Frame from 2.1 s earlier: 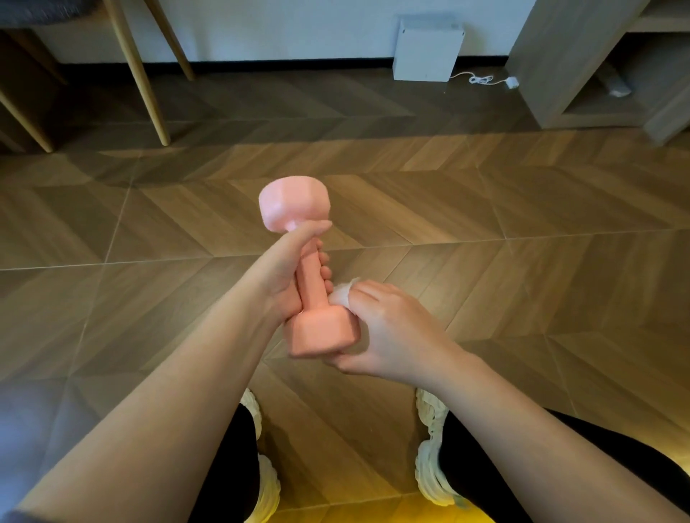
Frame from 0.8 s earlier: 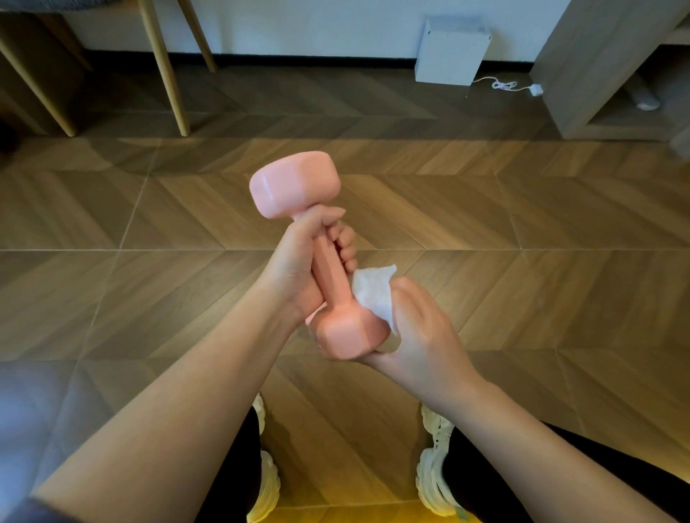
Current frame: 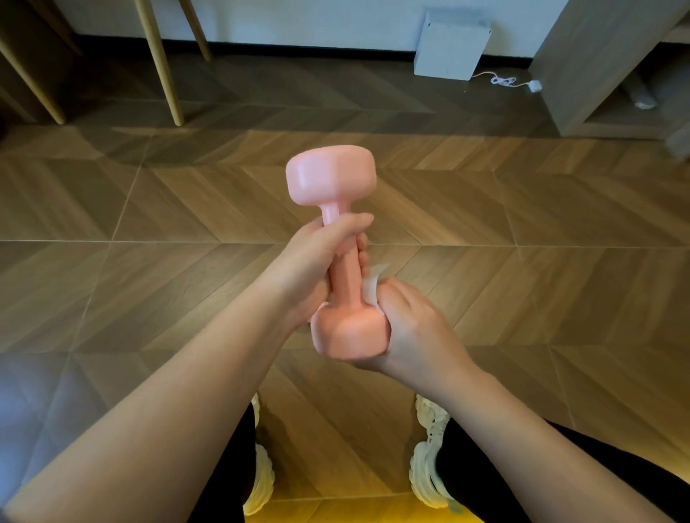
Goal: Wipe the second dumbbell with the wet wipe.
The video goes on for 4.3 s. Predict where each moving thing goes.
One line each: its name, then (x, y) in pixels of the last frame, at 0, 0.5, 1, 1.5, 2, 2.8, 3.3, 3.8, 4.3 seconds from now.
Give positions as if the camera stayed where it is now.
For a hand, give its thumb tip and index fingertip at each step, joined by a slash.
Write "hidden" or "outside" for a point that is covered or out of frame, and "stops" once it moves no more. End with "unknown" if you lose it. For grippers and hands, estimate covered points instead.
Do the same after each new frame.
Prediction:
pink dumbbell: (342, 254) (321, 262) (334, 245) (316, 259) (322, 263) (320, 266) (320, 283) (332, 284) (335, 284)
white wet wipe: (372, 285) (361, 290) (375, 270) (354, 289) (362, 278) (348, 293) (434, 244) (418, 239) (411, 240)
left hand: (372, 222)/(361, 232) (345, 217)/(329, 236) (365, 219)/(353, 227) (342, 214)/(327, 231) (351, 216)/(336, 234) (350, 216)/(335, 237) (360, 227)/(349, 256) (400, 254)/(373, 258) (405, 277)/(372, 272)
right hand: (339, 349)/(363, 304) (329, 348)/(361, 311) (345, 336)/(375, 297) (323, 355)/(349, 310) (339, 351)/(379, 307) (326, 372)/(341, 329) (433, 268)/(425, 268) (409, 260)/(395, 217) (429, 260)/(400, 229)

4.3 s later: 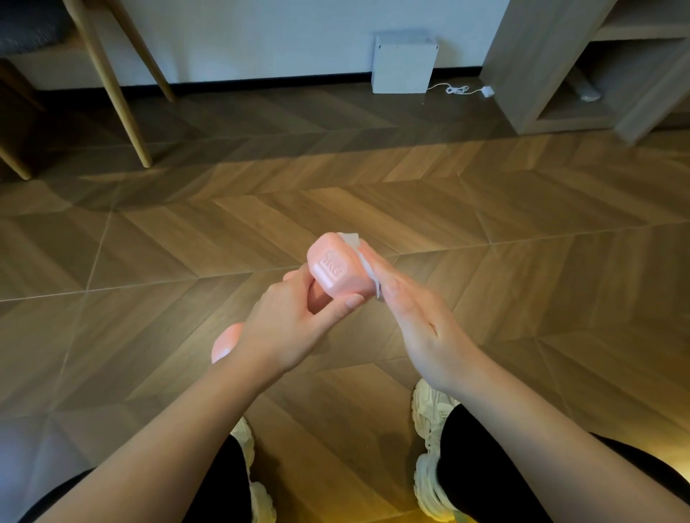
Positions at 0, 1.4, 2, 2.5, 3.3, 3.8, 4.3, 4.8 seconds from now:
pink dumbbell: (295, 311) (298, 321) (309, 329) (304, 328) (309, 345) (320, 352) (306, 338) (301, 332)
white wet wipe: (363, 259) (343, 264) (358, 242) (358, 240) (345, 254) (345, 258) (355, 275) (366, 279)
left hand: (361, 295)/(333, 294) (373, 299)/(341, 306) (369, 302)/(347, 311) (352, 299)/(341, 312) (360, 303)/(347, 323) (379, 313)/(360, 330) (349, 285)/(347, 312) (340, 280)/(332, 318)
right hand: (380, 276)/(355, 248) (373, 272)/(344, 248) (390, 258)/(357, 241) (391, 264)/(357, 249) (383, 271)/(352, 252) (388, 268)/(351, 254) (388, 276)/(350, 258) (398, 272)/(359, 257)

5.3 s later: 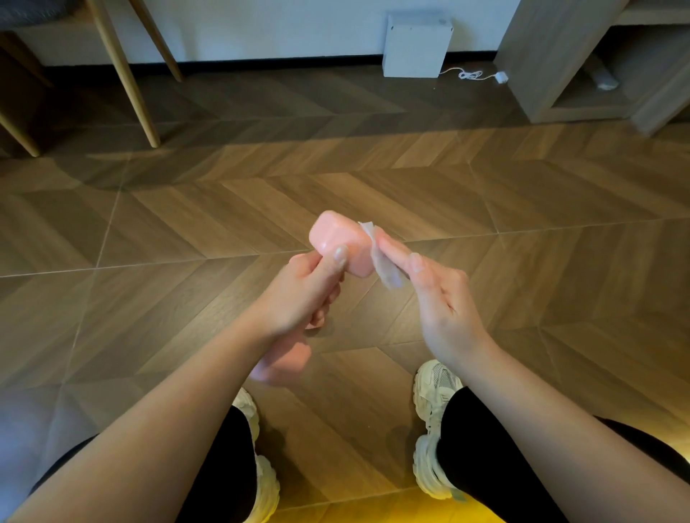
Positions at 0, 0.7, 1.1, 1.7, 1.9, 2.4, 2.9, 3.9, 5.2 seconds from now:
pink dumbbell: (309, 302) (325, 326) (306, 286) (282, 248) (255, 251) (249, 245) (253, 242) (244, 241) (253, 248)
white wet wipe: (383, 259) (355, 233) (362, 252) (335, 237) (324, 230) (331, 251) (328, 273) (317, 277) (327, 276)
left hand: (348, 249)/(338, 285) (384, 287)/(364, 308) (374, 319)/(344, 284) (297, 205)/(301, 222) (262, 213)/(252, 233) (261, 209)/(246, 227) (268, 210)/(253, 228) (251, 202)/(239, 224) (255, 206)/(245, 229)
right hand: (410, 256)/(375, 238) (395, 249)/(362, 233) (358, 284)/(355, 262) (347, 252)/(342, 250) (301, 279)/(320, 237) (340, 245)/(345, 214) (329, 250)/(336, 236) (297, 272)/(295, 260) (305, 263)/(301, 265)

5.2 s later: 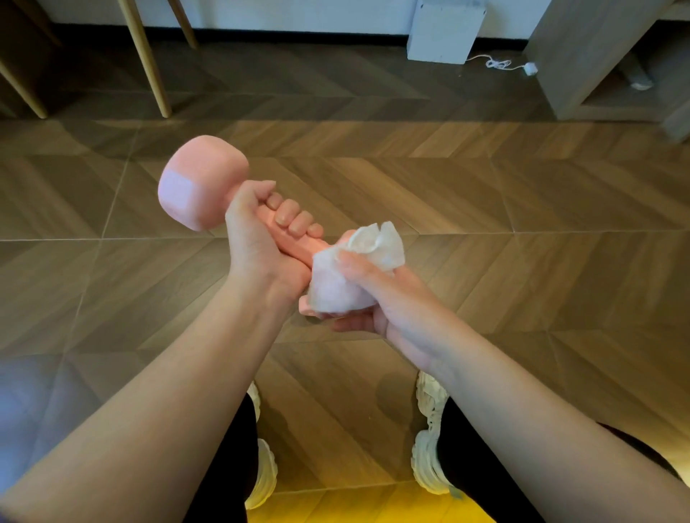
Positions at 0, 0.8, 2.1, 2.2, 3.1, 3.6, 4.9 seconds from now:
white wet wipe: (353, 267) (361, 268) (375, 272) (370, 274) (368, 277) (364, 279) (366, 272)
left hand: (279, 186)/(269, 210) (279, 182)/(276, 207) (286, 193)/(276, 213) (290, 195)/(280, 216) (287, 181)/(280, 205) (285, 188)/(273, 209) (276, 180)/(261, 204)
right hand: (332, 252)/(325, 253) (343, 259)/(319, 265) (357, 250)/(332, 259) (353, 253)/(334, 258) (342, 270)/(326, 262) (343, 262)/(327, 260) (338, 277)/(335, 248)

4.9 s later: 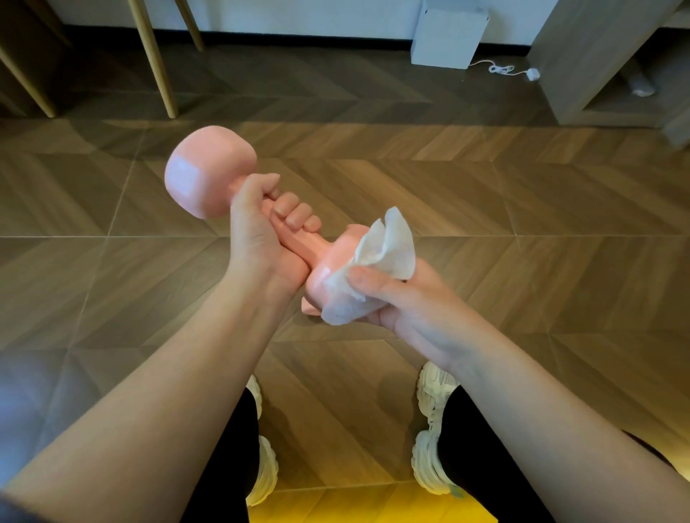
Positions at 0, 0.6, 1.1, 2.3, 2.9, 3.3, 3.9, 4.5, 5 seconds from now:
pink dumbbell: (280, 226) (293, 219) (283, 224) (292, 221) (294, 218) (294, 221) (291, 221) (291, 220) (305, 218)
white wet wipe: (372, 267) (384, 258) (366, 265) (382, 272) (374, 265) (369, 270) (375, 272) (366, 265) (382, 265)
left hand: (285, 178)/(271, 201) (305, 177)/(289, 198) (287, 177)/(277, 200) (299, 163)/(290, 189) (302, 165)/(291, 191) (305, 167)/(295, 195) (299, 167)/(291, 194) (304, 171)/(293, 197) (321, 171)/(308, 196)
right hand: (345, 271)/(341, 244) (363, 235)/(353, 243) (356, 247)/(345, 244) (357, 271)/(344, 249) (367, 243)/(331, 252) (354, 258)/(348, 242) (347, 275)/(338, 255) (357, 238)/(338, 250) (378, 240)/(349, 247)

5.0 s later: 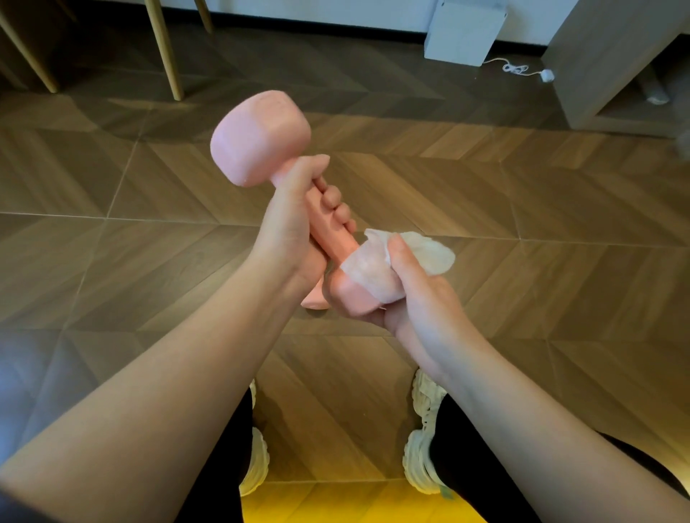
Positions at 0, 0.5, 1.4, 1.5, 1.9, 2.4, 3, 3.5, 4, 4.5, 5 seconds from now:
pink dumbbell: (313, 210) (301, 210) (307, 213) (313, 221) (309, 222) (327, 241) (327, 242) (332, 241) (326, 247) (323, 240) (327, 241)
white wet wipe: (390, 263) (391, 267) (444, 234) (457, 231) (400, 240) (373, 282) (373, 281) (370, 281) (362, 285) (367, 278) (367, 274)
left hand: (332, 162)/(318, 187) (314, 156)/(308, 182) (330, 179)/(311, 196) (338, 187)/(317, 206) (332, 188)/(311, 205) (357, 213)/(334, 232) (357, 210)/(336, 226) (363, 196)/(349, 224) (353, 209)/(338, 220) (346, 211)/(332, 213) (351, 213)/(336, 216)
right hand: (387, 238)/(356, 243) (379, 243)/(342, 249) (410, 234)/(411, 220) (423, 226)/(440, 217) (379, 263)/(372, 252) (341, 350)/(360, 299) (344, 349)/(355, 296) (340, 343)/(360, 291) (333, 338)/(365, 291) (328, 339)/(368, 288) (342, 343)/(357, 302)

